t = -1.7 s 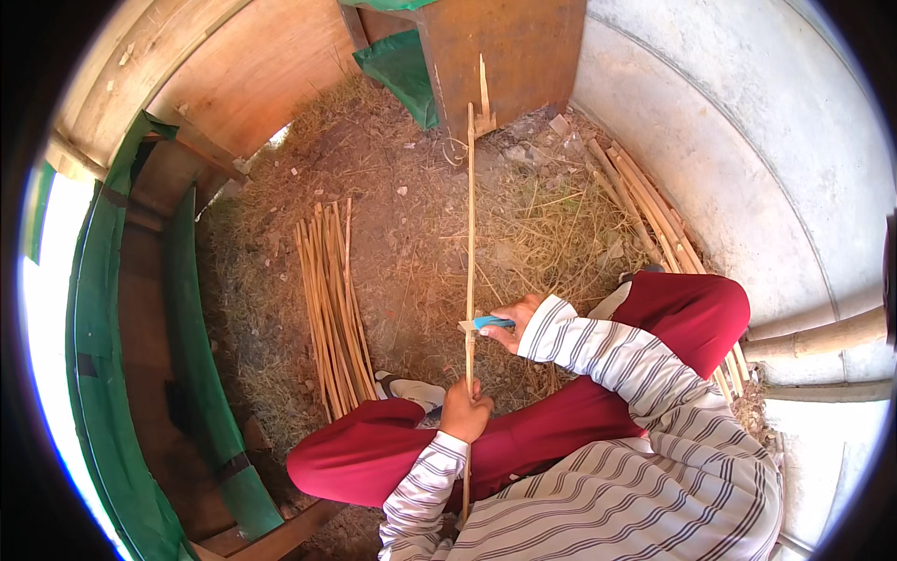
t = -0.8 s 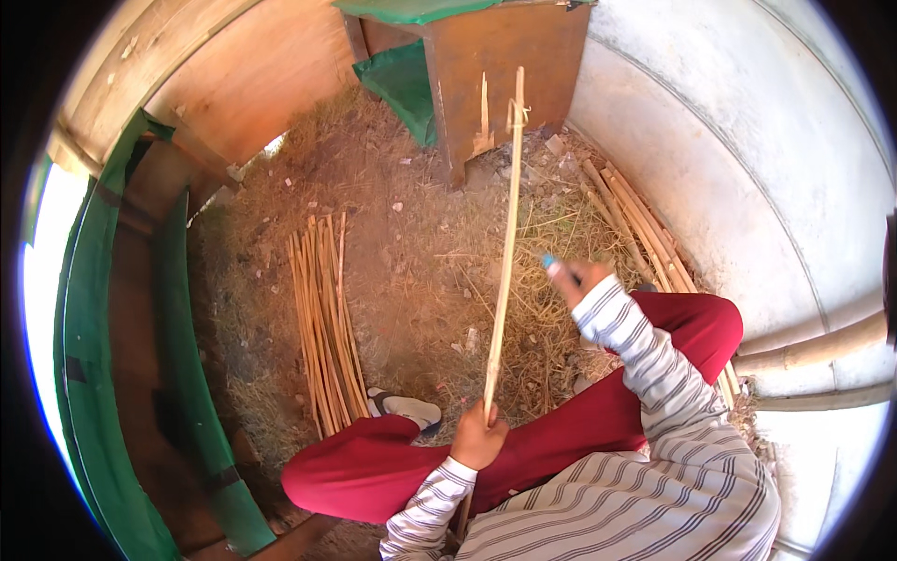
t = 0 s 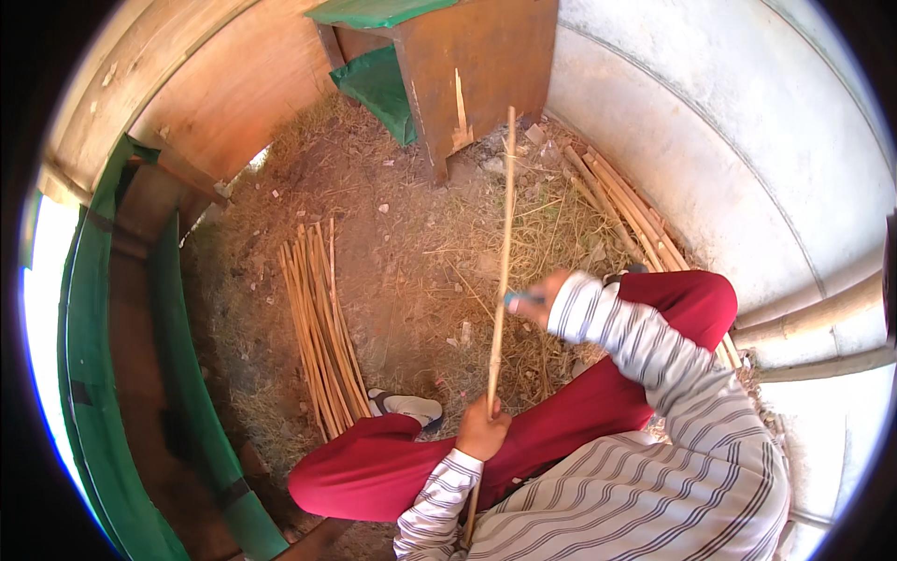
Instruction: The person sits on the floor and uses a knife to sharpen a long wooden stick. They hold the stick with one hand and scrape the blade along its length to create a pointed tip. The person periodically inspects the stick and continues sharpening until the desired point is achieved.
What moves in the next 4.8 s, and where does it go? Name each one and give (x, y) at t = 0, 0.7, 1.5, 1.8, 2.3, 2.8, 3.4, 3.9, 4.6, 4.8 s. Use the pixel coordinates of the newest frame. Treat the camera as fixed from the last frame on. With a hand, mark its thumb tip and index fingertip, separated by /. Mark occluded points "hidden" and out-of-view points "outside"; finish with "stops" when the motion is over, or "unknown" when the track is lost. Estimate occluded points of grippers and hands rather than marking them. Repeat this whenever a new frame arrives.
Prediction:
long bamboo stick: (499, 320) (498, 331) (488, 333) (470, 328) (496, 304) (489, 321) (479, 320) (482, 333) (476, 342) (482, 348)
blue utility knife: (516, 297) (528, 229) (582, 177) (532, 261) (521, 284) (515, 285) (488, 339) (494, 302) (497, 253) (506, 237)
left hand: (503, 413)/(494, 413) (493, 424)/(486, 421) (478, 474)/(466, 476) (491, 434)/(480, 427) (512, 415)/(492, 399) (506, 397)/(492, 403) (506, 406)/(482, 402) (501, 425)/(484, 415) (483, 451)/(471, 445) (488, 466)/(476, 459)
right hand: (515, 306)/(528, 302) (526, 236)/(550, 241) (578, 168)/(585, 181) (528, 270)/(545, 270) (493, 316)/(496, 305) (509, 301)/(517, 284) (495, 346)/(503, 339) (497, 305)/(510, 303) (497, 259)/(513, 253) (502, 242)/(522, 231)

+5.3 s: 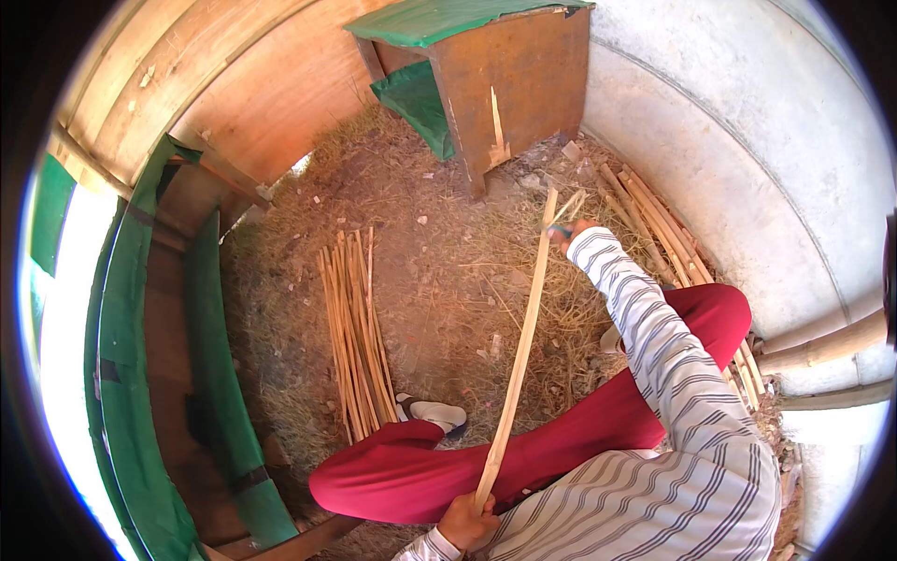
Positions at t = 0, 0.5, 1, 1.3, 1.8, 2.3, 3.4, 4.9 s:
long bamboo stick: (519, 372) (484, 352) (483, 340) (486, 343) (491, 355) (495, 360) (507, 366) (513, 365)
blue utility knife: (556, 229) (582, 226) (504, 361) (508, 359) (511, 321) (519, 281) (553, 228) (549, 221)
left hand: (494, 520)/(484, 516) (491, 491)/(475, 492) (502, 441)/(480, 427) (506, 448)/(486, 433) (507, 457)/(490, 440) (502, 482)/(485, 462) (489, 524)/(469, 509) (499, 522)/(481, 512)
right hand: (556, 225)/(577, 232) (576, 225)/(590, 230) (505, 371)/(508, 365) (509, 369)/(517, 361) (510, 327)/(519, 319) (519, 288)/(530, 286) (548, 232)/(556, 233) (546, 229)/(548, 216)

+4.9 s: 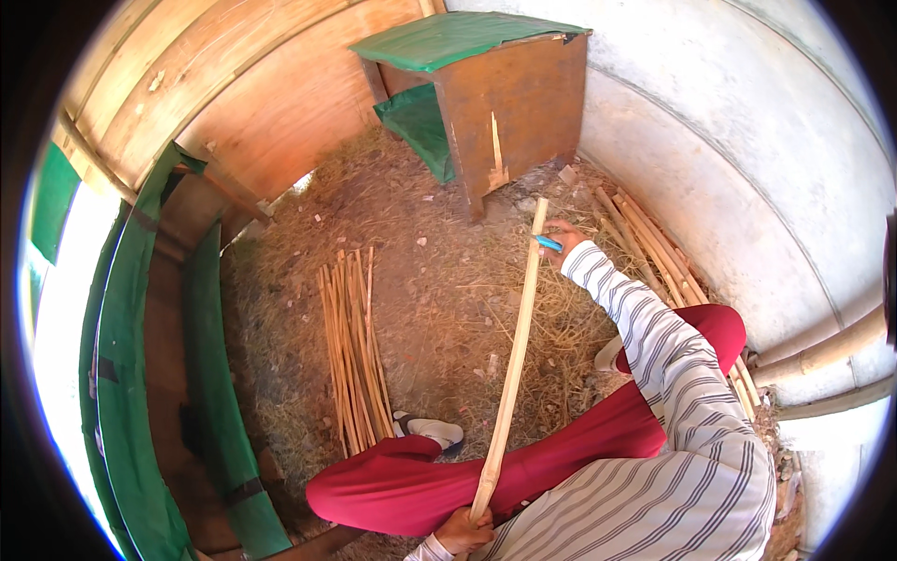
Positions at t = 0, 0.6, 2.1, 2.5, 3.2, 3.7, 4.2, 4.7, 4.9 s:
long bamboo stick: (512, 381) (527, 395) (481, 343) (498, 359) (532, 391) (498, 375) (497, 380) (501, 372) (498, 372)
blue utility knife: (547, 243) (559, 249) (501, 366) (513, 368) (566, 299) (520, 353) (521, 333) (523, 323) (512, 347)
left hand: (497, 534)/(479, 524) (501, 534)/(485, 526) (492, 433)/(483, 434) (499, 427)/(491, 427) (518, 463)/(510, 461) (505, 437)/(495, 436) stops
right hand: (544, 251)/(546, 238) (565, 257)/(571, 254) (505, 372)/(520, 372) (515, 376)/(529, 372) (564, 299)/(581, 313) (519, 379)/(519, 365) (532, 346)/(512, 327) (531, 334)/(542, 337) (525, 355)/(531, 343)

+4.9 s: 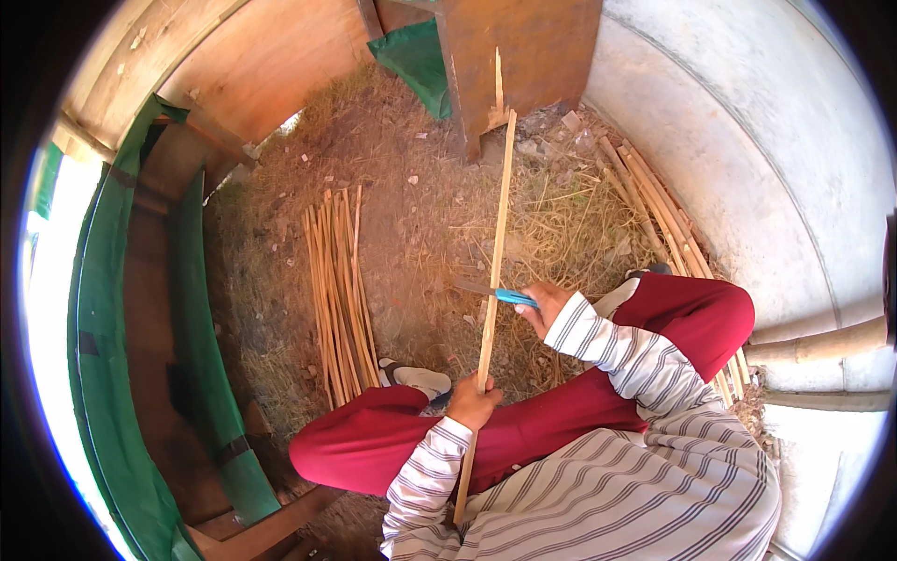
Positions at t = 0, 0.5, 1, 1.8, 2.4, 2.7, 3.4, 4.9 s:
long bamboo stick: (489, 323) (492, 319) (493, 320) (506, 323) (520, 326) (509, 331) (477, 324) (500, 321)
blue utility knife: (506, 296) (499, 320) (505, 327) (529, 252) (584, 167) (628, 150) (507, 299) (521, 247)
left hand: (496, 393)/(487, 394) (498, 392)/(489, 392) (497, 392)/(490, 391) (502, 402)/(495, 400) (488, 439)/(481, 437) (478, 461)/(469, 460) (490, 406)/(478, 410) (499, 412)/(487, 411)
right hand: (520, 306)/(526, 293) (510, 329)/(511, 315) (510, 336)/(517, 326) (532, 260)/(541, 254) (581, 172)/(593, 179) (627, 150)/(638, 157) (514, 305)/(517, 305) (520, 254)/(527, 249)

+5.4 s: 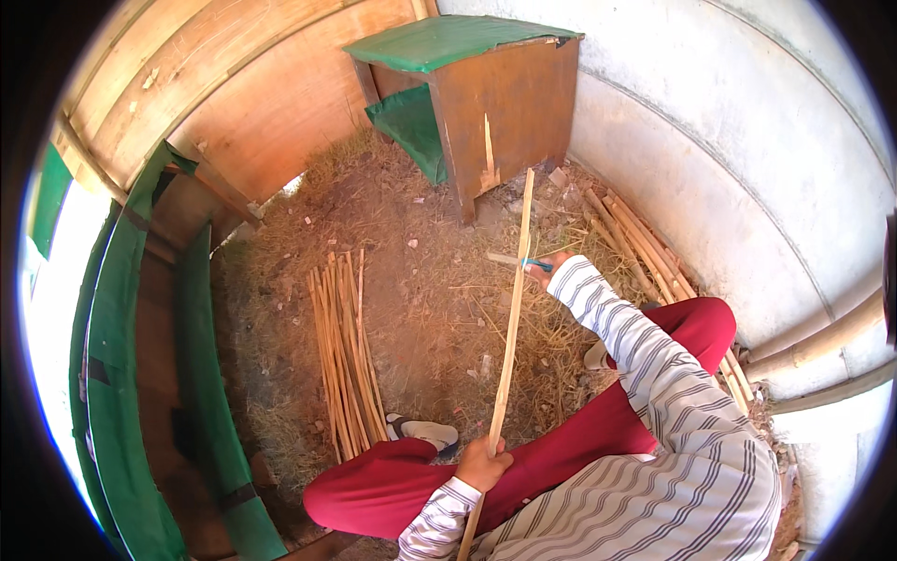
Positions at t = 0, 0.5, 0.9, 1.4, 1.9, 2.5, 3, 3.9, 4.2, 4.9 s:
long bamboo stick: (507, 365) (528, 364) (531, 375) (494, 352) (492, 354) (502, 362) (489, 358) (500, 371) (494, 370) (490, 357)
blue utility knife: (530, 262) (566, 204) (589, 182) (510, 367) (502, 365) (516, 299) (510, 251) (578, 211) (525, 278) (500, 370)
left hand: (507, 456)/(496, 457) (514, 478)/(502, 478) (510, 492)/(500, 490) (503, 430)/(496, 429) (503, 429)/(496, 428) (508, 436)/(501, 435) (492, 450)/(484, 449) (490, 509)/(479, 510) (499, 474)/(486, 477) (500, 434)/(493, 432)
right hand: (529, 263)/(541, 261) (561, 209)/(578, 208) (585, 183)/(588, 195) (515, 373)/(520, 368) (504, 370)/(512, 361) (517, 306)/(529, 302) (506, 256)/(522, 253) (573, 216)/(594, 219) (527, 278)/(531, 296) (505, 378)/(512, 372)

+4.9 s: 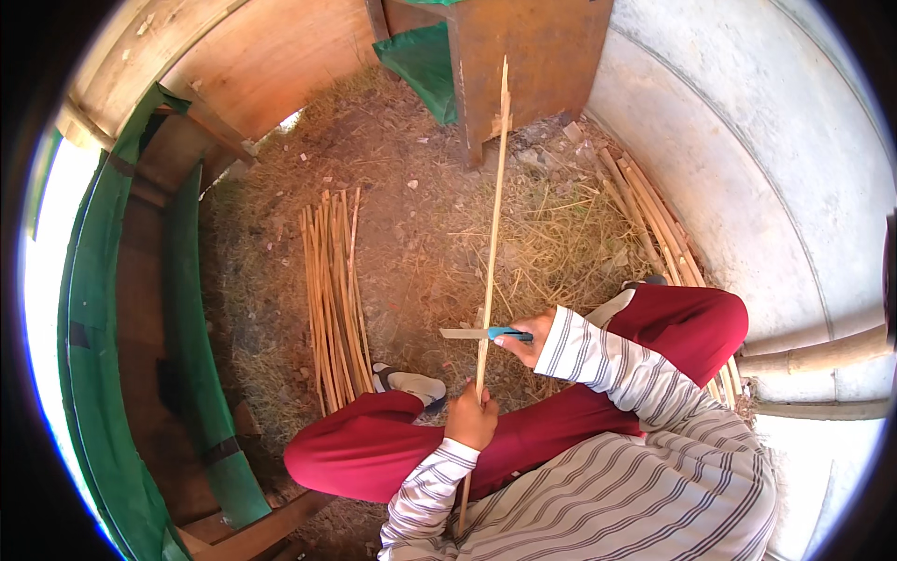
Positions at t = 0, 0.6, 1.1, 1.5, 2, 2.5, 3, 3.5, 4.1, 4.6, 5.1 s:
long bamboo stick: (486, 316) (512, 319) (491, 320) (510, 325) (516, 338) (518, 344) (517, 360) (477, 324) (471, 331) (472, 332) (481, 308)
blue utility knife: (498, 332) (524, 295) (502, 323) (531, 278) (551, 230) (559, 210) (596, 187) (585, 192) (568, 200) (554, 219) (500, 313)
left hand: (490, 399)/(483, 396) (503, 409)/(496, 406) (499, 401)/(491, 399) (506, 414)/(498, 412) (500, 444)/(492, 442) (498, 461)/(492, 459) (476, 506)/(473, 502) (475, 465)/(463, 467) (474, 461)/(462, 463) (478, 455)/(464, 460) (492, 397)/(485, 399)
right hand: (502, 342)/(509, 335) (527, 302)/(537, 309) (508, 329)/(515, 322) (534, 284)/(542, 286) (548, 234)/(559, 237) (556, 213)/(575, 220) (599, 180)/(615, 188) (590, 227)/(601, 237) (570, 208)/(571, 229) (558, 241)/(543, 225) (511, 328)/(511, 310)

